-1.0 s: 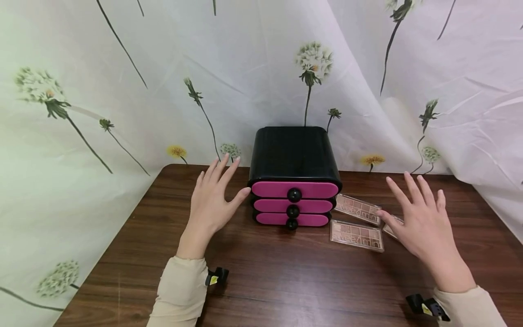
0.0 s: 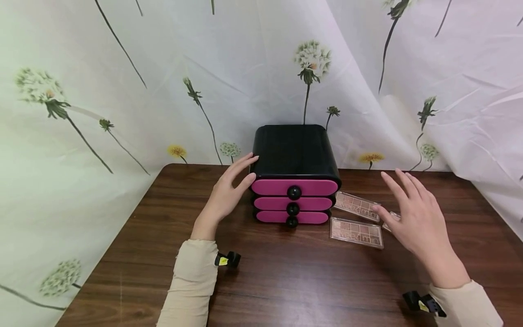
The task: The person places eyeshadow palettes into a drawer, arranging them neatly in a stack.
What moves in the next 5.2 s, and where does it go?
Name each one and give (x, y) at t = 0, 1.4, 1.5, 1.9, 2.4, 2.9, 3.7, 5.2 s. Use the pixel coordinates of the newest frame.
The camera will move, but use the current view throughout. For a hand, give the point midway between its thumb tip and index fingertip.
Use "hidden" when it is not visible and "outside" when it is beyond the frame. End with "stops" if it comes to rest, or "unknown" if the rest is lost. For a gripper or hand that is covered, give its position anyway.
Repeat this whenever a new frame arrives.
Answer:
pink drawer with black knob: (294, 186) (294, 186) (294, 186) (294, 186) (295, 186) (295, 189) (295, 193) (295, 202)
right hand: (365, 189) (312, 200) (307, 198) (293, 197) (284, 194) (284, 197) (284, 203) (285, 222)

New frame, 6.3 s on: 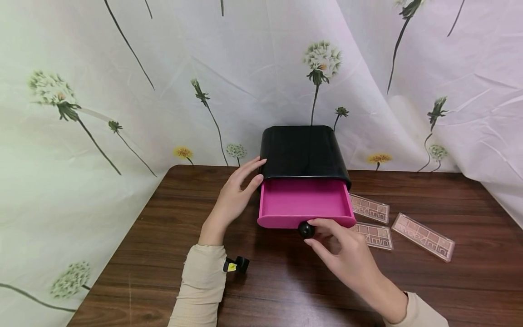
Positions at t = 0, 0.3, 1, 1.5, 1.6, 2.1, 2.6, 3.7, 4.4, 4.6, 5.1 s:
right hand: (296, 232) (296, 234) (299, 238) (320, 247) (325, 248) (347, 248) (362, 239) (364, 238) (362, 238) (363, 238) (369, 235)

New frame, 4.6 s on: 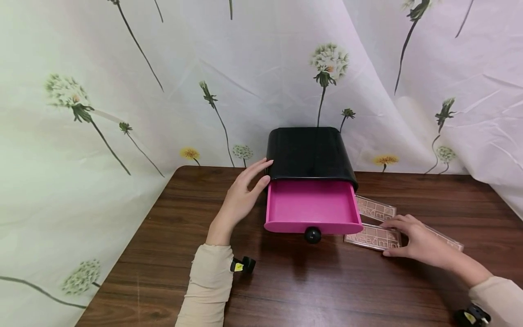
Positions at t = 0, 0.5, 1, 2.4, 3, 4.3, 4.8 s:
brown-toned eyeshadow palette: (373, 237) (378, 232) (387, 234) (391, 216) (362, 209) (323, 204) (317, 205)
right hand: (369, 240) (375, 236) (386, 239) (393, 223) (363, 214) (322, 208) (317, 207)

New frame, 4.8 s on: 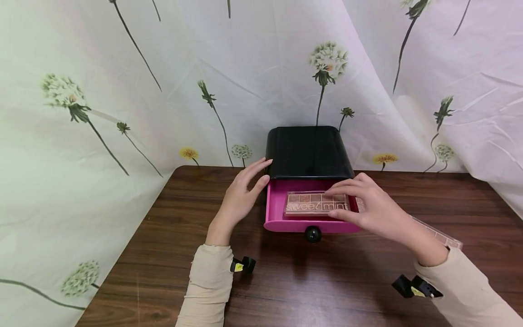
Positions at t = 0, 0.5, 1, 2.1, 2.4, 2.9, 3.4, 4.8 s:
right hand: (317, 206) (317, 207) (313, 208) (344, 197) (360, 202) (383, 209) (399, 216) (435, 235)

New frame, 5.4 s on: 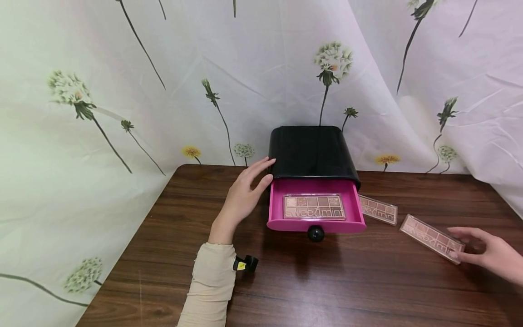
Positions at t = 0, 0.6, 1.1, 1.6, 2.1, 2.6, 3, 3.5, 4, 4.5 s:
pink-toned eyeshadow palette: (431, 239) (433, 238) (432, 238) (432, 237) (434, 236) (436, 231) (438, 226) (436, 221) (429, 215) (408, 209)
right hand: (437, 243) (432, 246) (430, 244) (432, 244) (433, 241) (436, 239) (440, 233) (440, 229) (431, 226) (416, 223)

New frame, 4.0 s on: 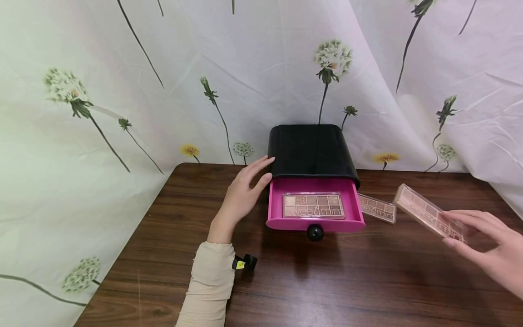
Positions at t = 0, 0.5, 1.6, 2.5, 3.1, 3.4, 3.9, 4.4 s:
pink-toned eyeshadow palette: (430, 214) (411, 209) (369, 200) (333, 199) (324, 202) (320, 202) (316, 203) (315, 203)
right hand: (430, 224) (416, 222) (374, 209) (336, 207) (325, 208) (322, 207) stops

